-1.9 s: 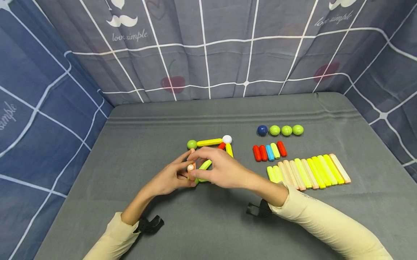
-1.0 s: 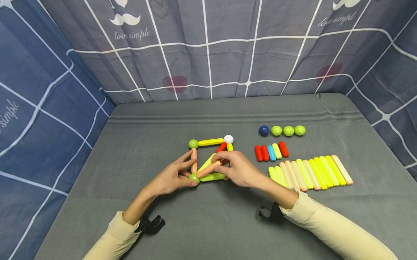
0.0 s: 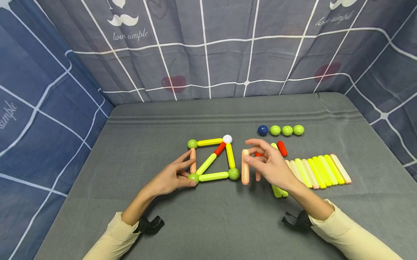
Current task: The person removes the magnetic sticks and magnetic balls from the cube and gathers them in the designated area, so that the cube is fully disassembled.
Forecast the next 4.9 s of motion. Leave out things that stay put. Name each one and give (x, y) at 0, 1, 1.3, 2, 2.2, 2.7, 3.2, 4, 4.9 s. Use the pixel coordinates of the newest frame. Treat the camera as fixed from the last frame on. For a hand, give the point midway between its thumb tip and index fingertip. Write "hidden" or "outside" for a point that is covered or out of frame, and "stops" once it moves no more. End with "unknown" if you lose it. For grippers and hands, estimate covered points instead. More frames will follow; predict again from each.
long peach magnetic stick: (246, 167) (342, 162) (352, 164) (346, 166) stops
right hand: (244, 152) (338, 150) (346, 150) (346, 153) (340, 149) (265, 166) (229, 177) (229, 177) (234, 173)

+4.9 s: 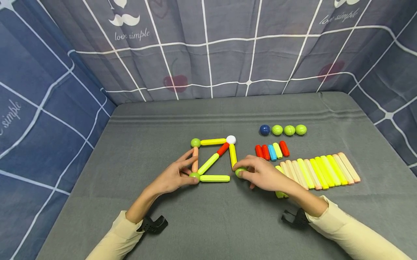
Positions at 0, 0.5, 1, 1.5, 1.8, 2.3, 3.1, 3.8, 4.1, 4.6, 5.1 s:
green magnetic ball: (240, 173) (291, 137) (315, 128) stops
long yellow magnetic stick: (233, 156) (233, 156) (233, 156) (233, 156) (233, 156) (233, 156) (233, 158) (234, 158) (235, 158) (237, 163) (270, 163)
right hand: (236, 174) (290, 134) (316, 125) (314, 126) (316, 125) (259, 153) (227, 153) (228, 153) (229, 152) (231, 156) (264, 154)

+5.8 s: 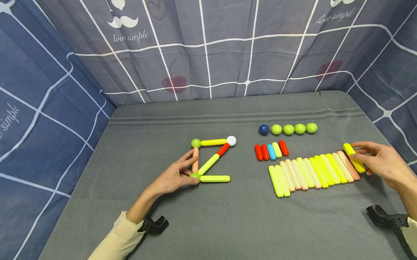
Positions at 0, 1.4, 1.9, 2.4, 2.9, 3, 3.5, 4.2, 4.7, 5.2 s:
long lime magnetic stick: (215, 178) (215, 178) (215, 178) (214, 179) (213, 180) (214, 180) (216, 181) (226, 182) (240, 181) (276, 176)
right hand: (354, 150) (325, 151) (247, 171) (212, 184) (207, 182) (207, 183) (207, 182) (217, 180) (233, 177) (269, 168)

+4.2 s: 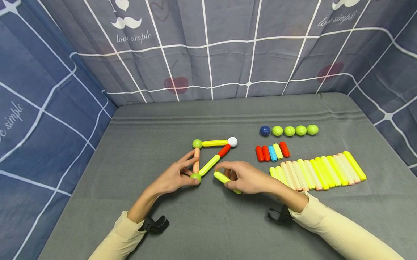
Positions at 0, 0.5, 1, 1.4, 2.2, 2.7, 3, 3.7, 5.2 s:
long lime magnetic stick: (227, 183) (242, 182) (276, 177) (316, 171) (364, 165) (362, 165) (361, 166) (365, 168) (365, 168)
green magnetic ball: (196, 178) (196, 177) (196, 177) (195, 177) (196, 177) (196, 177) (196, 177) (196, 177) (215, 187)
long lime magnetic stick: (210, 165) (210, 165) (210, 165) (210, 165) (210, 165) (210, 165) (210, 165) (210, 165) (220, 166)
right hand: (218, 180) (234, 177) (270, 169) (311, 161) (365, 155) (364, 157) (364, 158) (352, 152) (212, 192)

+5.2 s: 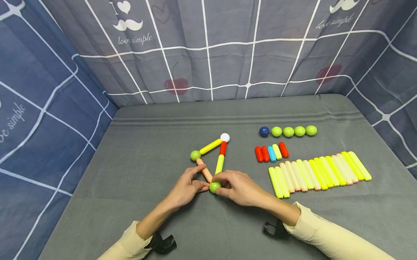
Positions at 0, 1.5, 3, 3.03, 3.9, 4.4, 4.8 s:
magnetic stick and ball structure: (212, 160) (213, 171) (208, 169) stops
green magnetic ball: (215, 187) (241, 181) (280, 154) (283, 151) (323, 130) stops
left hand: (202, 175) (202, 186) stops
right hand: (212, 191) (237, 185) (276, 153) (280, 150) (324, 127) (324, 123) (286, 133)

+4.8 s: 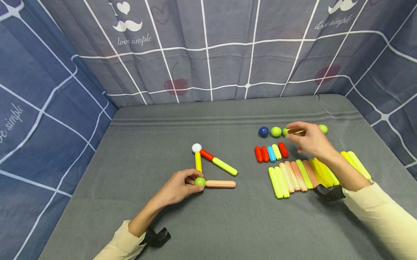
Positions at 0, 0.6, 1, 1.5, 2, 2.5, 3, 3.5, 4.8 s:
long lime magnetic stick: (225, 167) (224, 167) (224, 167) (225, 167) (245, 168) (308, 164) (369, 159) (366, 166) (367, 166)
right hand: (286, 133) (221, 165) (218, 165) (218, 162) (239, 162) (304, 157) (373, 151) (371, 161) (294, 162)

